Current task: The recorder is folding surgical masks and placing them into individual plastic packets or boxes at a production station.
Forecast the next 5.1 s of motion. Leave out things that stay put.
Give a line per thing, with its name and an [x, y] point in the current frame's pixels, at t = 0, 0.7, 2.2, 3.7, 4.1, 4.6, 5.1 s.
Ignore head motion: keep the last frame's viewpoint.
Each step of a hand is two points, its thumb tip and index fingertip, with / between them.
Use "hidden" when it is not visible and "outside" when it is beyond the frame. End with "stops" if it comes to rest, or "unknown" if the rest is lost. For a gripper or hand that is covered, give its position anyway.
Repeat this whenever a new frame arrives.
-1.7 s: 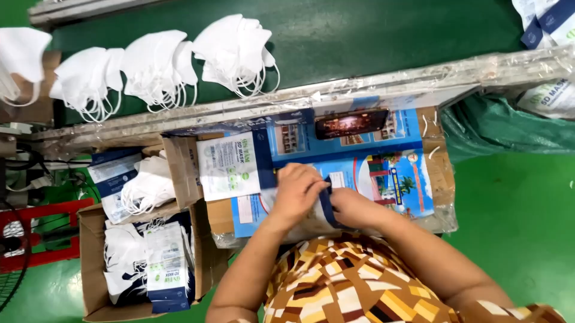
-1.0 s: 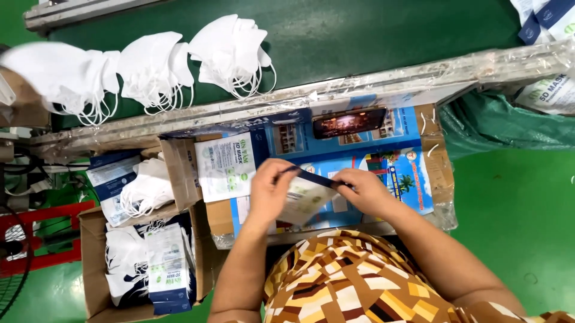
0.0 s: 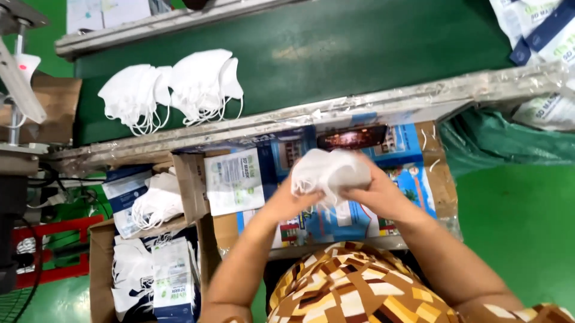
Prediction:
stack of white masks: [329, 174] [334, 193] [323, 198] hidden hidden hidden hidden
white and navy mask packet: [239, 180] [239, 180] [278, 175] [309, 202] hidden hidden hidden
stack of white masks: [205, 83] [205, 83] [205, 83] [205, 83] [249, 89] [335, 167] [335, 195]
left hand: [320, 196]/[314, 159] [319, 219]/[315, 169] [310, 204]/[304, 200] [294, 182]/[294, 178] [287, 102]/[256, 61] [320, 173]/[324, 150] [319, 207]/[329, 172]
right hand: [342, 192]/[340, 158] [344, 206]/[337, 178] [327, 195]/[329, 184] [358, 199]/[352, 195] [420, 174]/[421, 156] [357, 178]/[356, 148] [336, 206]/[349, 168]

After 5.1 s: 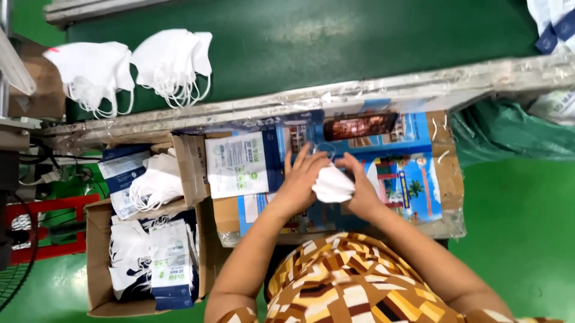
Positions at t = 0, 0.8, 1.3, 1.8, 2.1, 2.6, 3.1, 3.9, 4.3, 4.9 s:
stack of white masks: [332, 183] [334, 173] [332, 187] [425, 216] [338, 174] [307, 196] [320, 193] hidden hidden hidden
white and navy mask packet: [242, 163] [242, 163] [242, 163] [242, 163] [231, 165] [272, 169] [300, 212] [309, 218] [318, 211] [331, 175]
left hand: [315, 194]/[327, 159] [319, 200]/[326, 149] [323, 190]/[334, 156] [268, 169]/[259, 153] [270, 166]/[266, 166] [304, 188]/[299, 186] [304, 179]/[301, 170] [316, 182]/[314, 182] [317, 190]/[314, 184] [296, 162]/[293, 157]
right hand: [332, 194]/[347, 155] [327, 195]/[341, 156] [323, 198]/[325, 182] [376, 198]/[366, 195] [356, 190]/[343, 173] [315, 197]/[315, 188] [320, 211]/[313, 200] [329, 214]/[324, 210] [328, 203]/[323, 170] [380, 172]/[375, 164]

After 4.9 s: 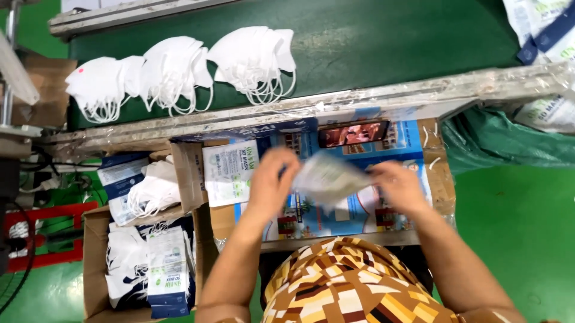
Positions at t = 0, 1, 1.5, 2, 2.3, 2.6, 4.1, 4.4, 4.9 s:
stack of white masks: [253, 61] [321, 179] [330, 182] [348, 170] [335, 181] [319, 193] hidden hidden hidden
white and navy mask packet: [234, 172] [234, 172] [234, 172] [234, 172] [240, 167] [289, 161] [322, 191] [330, 197] [323, 183]
left hand: [295, 168]/[293, 163] [305, 203]/[295, 156] [329, 209]/[328, 172] [276, 172]/[266, 159] [264, 161]/[259, 162] [314, 191]/[305, 185] [307, 180]/[307, 177] [324, 192]/[323, 187] [306, 173]/[305, 172]
right hand: [378, 178]/[373, 169] [341, 188]/[342, 168] [332, 195]/[330, 179] [359, 190]/[349, 171] [350, 199]/[332, 185] [325, 190]/[326, 180] [341, 196]/[335, 191] [333, 198]/[329, 186] [354, 198]/[348, 195]

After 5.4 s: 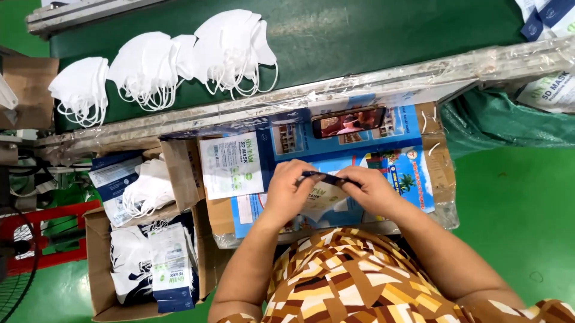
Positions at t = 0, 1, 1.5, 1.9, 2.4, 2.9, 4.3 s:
white and navy mask packet: [321, 196] [514, 52] hidden hidden hidden hidden hidden
stack of white masks: [234, 49] [234, 49] [278, 92] [318, 180] [322, 181] [322, 184] [287, 203]
white and navy mask packet: [235, 164] [235, 164] [235, 164] [235, 164] [235, 164] [235, 164] [236, 186]
left hand: [314, 178]/[316, 173] [302, 92]/[275, 54] [263, 129]/[265, 114] [307, 201]/[297, 155] [312, 202]/[318, 167] [311, 209]/[310, 164] [283, 190]/[278, 193]
right hand: [344, 185]/[336, 179] [462, 134]/[449, 127] [370, 166]/[367, 147] [330, 190]/[327, 173] [323, 203]/[328, 164] [324, 192]/[322, 174] [306, 205]/[305, 178]

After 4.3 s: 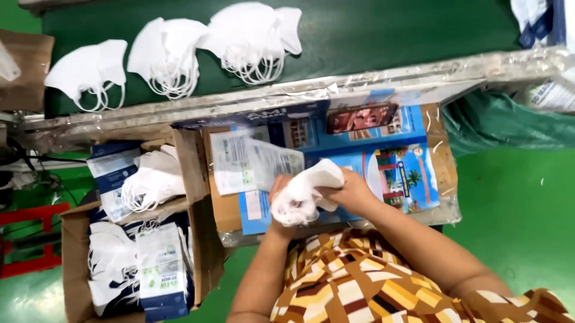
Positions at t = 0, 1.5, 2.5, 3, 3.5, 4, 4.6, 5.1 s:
white and navy mask packet: [274, 163] [341, 217] hidden hidden hidden hidden hidden hidden
stack of white masks: [252, 38] [252, 38] [252, 34] [342, 150] [340, 170] [345, 172] [347, 172] [364, 187]
left hand: [297, 179]/[292, 181] [318, 196]/[320, 190] [282, 55]/[248, 11] [317, 167]/[323, 160] [324, 183]/[328, 172] [322, 193]/[328, 178] [329, 182]/[341, 152] [281, 157]/[281, 141]
right hand: [317, 196]/[318, 169] [333, 206]/[334, 180] [393, 174]/[387, 164] [358, 194]/[372, 128] [355, 174]/[361, 160] [350, 178]/[364, 142] [344, 186]/[342, 163] [381, 195]/[363, 184]

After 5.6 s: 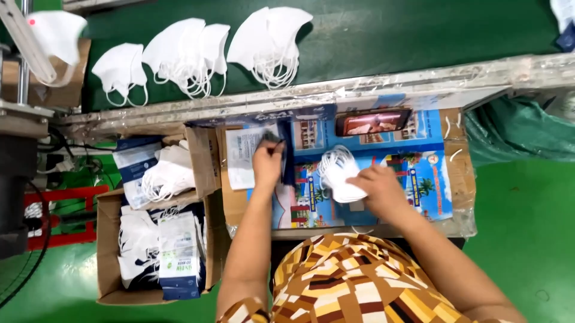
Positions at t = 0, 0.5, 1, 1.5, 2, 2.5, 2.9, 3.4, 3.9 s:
stack of white masks: [341, 176] [350, 168] [341, 183] hidden hidden hidden hidden hidden hidden
white and navy mask packet: [255, 156] [292, 159] [324, 206] [328, 198] [336, 202] [334, 202] [333, 200] [570, 56] hidden
stack of white masks: [268, 43] [268, 43] [268, 43] [268, 43] [268, 43] [268, 43] [268, 43] [273, 42] [353, 144]
left hand: [281, 144]/[277, 148] [328, 180]/[322, 180] [323, 172]/[320, 172] [327, 178]/[322, 171] [329, 184]/[333, 176] [333, 187]/[334, 180] [329, 183]/[330, 181] [308, 75]/[282, 36] [335, 169]/[337, 140]
right hand: [364, 193]/[350, 178] [341, 172]/[344, 161] [341, 198]/[334, 191] [338, 196]/[337, 183] [345, 192]/[348, 188] [343, 191]/[341, 182] [345, 187]/[347, 183] [470, 148]/[469, 140] [378, 176]/[394, 120]

